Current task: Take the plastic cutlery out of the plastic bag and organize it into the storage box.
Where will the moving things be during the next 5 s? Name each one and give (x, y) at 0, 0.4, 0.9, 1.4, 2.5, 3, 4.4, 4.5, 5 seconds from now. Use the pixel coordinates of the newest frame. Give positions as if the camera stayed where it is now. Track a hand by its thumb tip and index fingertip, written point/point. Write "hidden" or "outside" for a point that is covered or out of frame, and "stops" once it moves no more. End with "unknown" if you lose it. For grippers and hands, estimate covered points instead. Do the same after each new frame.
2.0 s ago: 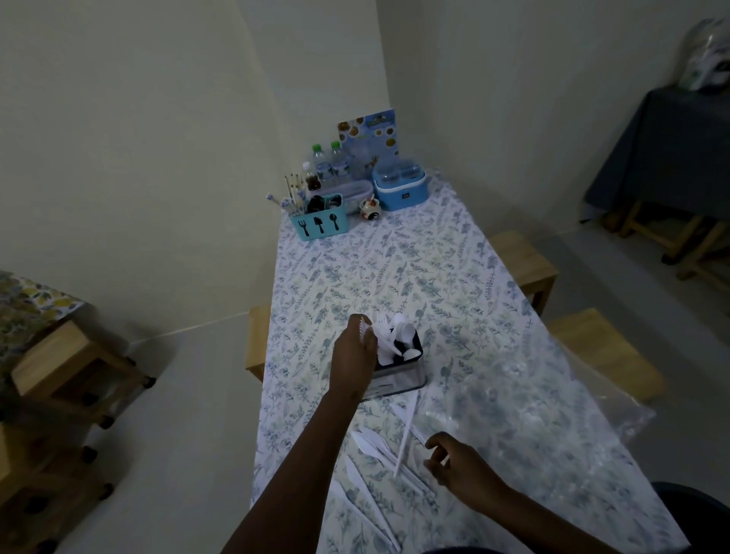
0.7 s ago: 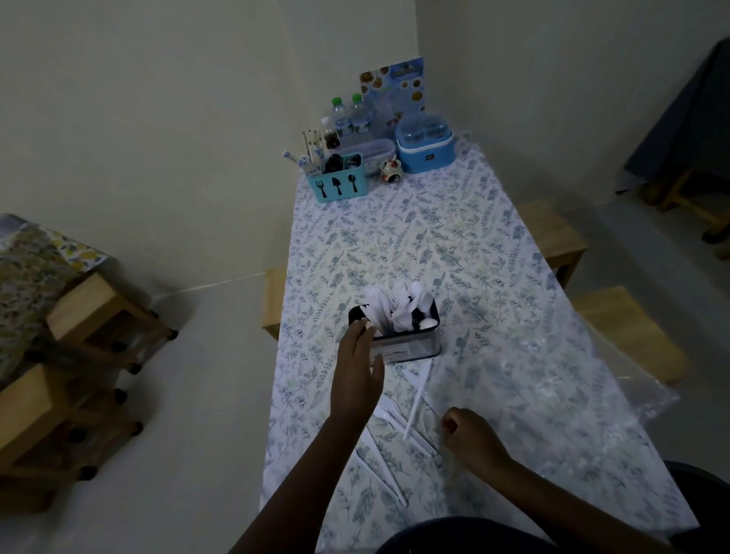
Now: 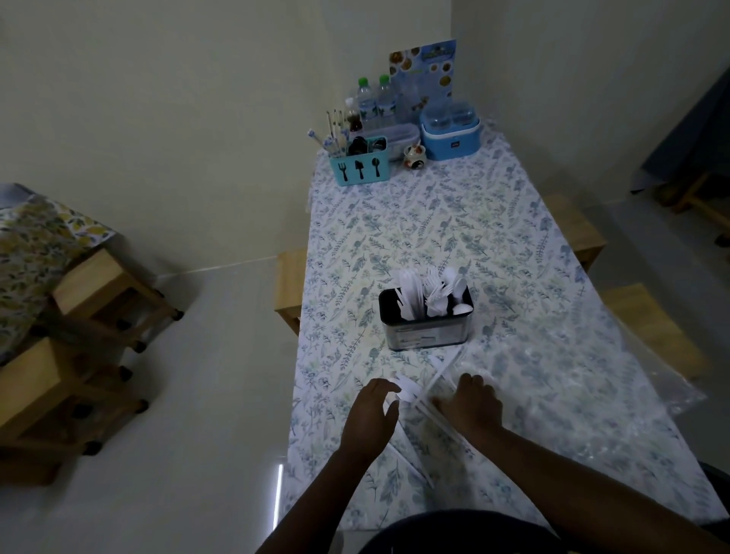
bunch of white plastic knives: (420, 403) (412, 397) (421, 401) (423, 405) (395, 399) (380, 395) (356, 429) (359, 429) (367, 406)
left hand: (396, 400)/(400, 392) (377, 405)/(382, 397) (370, 409)/(376, 403) (383, 407)/(388, 400) (392, 380)/(391, 387) (374, 377)/(372, 383) (341, 393)/(342, 407) (349, 392)/(351, 409) (363, 386)/(368, 398)
right hand: (431, 394)/(466, 384) (417, 383)/(426, 357) (452, 414)/(439, 402) (432, 425)/(449, 401) (405, 421)/(404, 412) (389, 413)/(391, 422) (424, 446)/(412, 432) (410, 435)/(405, 433) (383, 424)/(385, 428)

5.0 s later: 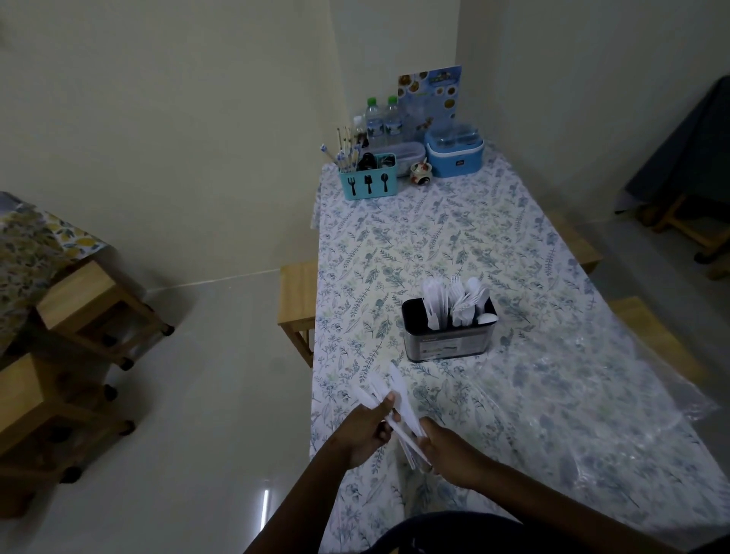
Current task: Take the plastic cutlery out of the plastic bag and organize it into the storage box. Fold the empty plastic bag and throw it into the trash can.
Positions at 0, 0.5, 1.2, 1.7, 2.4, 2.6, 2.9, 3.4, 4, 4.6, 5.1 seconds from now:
bunch of white plastic knives: (397, 417) (402, 414) (399, 392) (419, 390) (414, 303) (428, 304) (433, 306) stops
clear plastic bag: (593, 397) (593, 397) (593, 397) (593, 397) (593, 397) (593, 397) (593, 397) (593, 397) (577, 396) (546, 390) (536, 409)
left hand: (393, 396)/(399, 408) (412, 399)/(406, 407) (400, 369)/(405, 372) (444, 386)/(439, 386) (438, 300)/(434, 310) (447, 301)/(435, 308) (455, 311)/(432, 314) (445, 342)/(431, 321) (497, 402)/(481, 400) (461, 415)/(466, 415) (443, 398)/(450, 393)
right hand: (415, 436)/(417, 439) (416, 434)/(415, 434) (437, 400)/(418, 415) (435, 399)/(425, 423) (470, 394)/(459, 408) (481, 397)/(472, 409) (497, 400)/(489, 410) (523, 421)/(521, 420) (534, 476)/(518, 432) (528, 494)/(509, 443) (566, 498)/(562, 493)

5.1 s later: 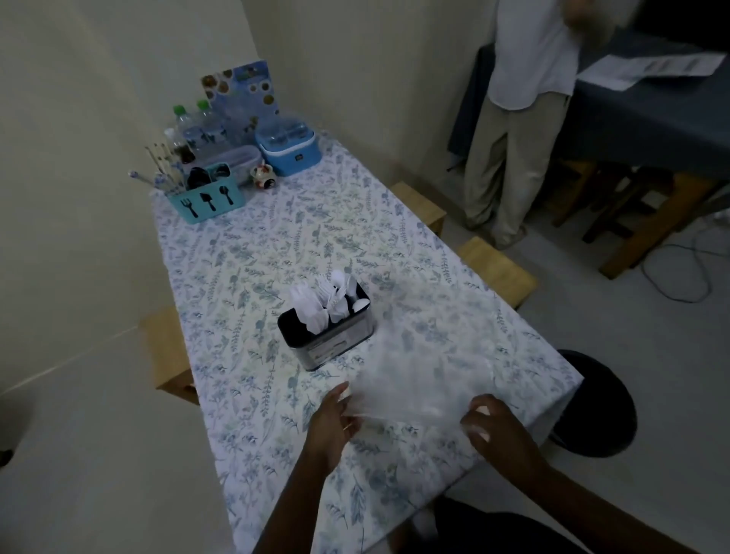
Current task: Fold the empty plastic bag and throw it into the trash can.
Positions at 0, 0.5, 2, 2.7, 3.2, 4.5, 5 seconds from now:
clear plastic bag: (428, 366) (444, 364) (447, 334) (450, 336) (446, 340) (664, 384) (619, 398)
left hand: (346, 396)/(352, 387) (394, 398)/(395, 372) (413, 343)/(404, 339) (441, 343)/(425, 320) (433, 355)/(412, 333) (640, 349)/(628, 348) unknown
right hand: (467, 433)/(463, 431) (502, 420)/(497, 415) (498, 322)/(507, 325) (488, 339)/(476, 317) (496, 353)/(493, 328) (710, 413)/(709, 409) unknown

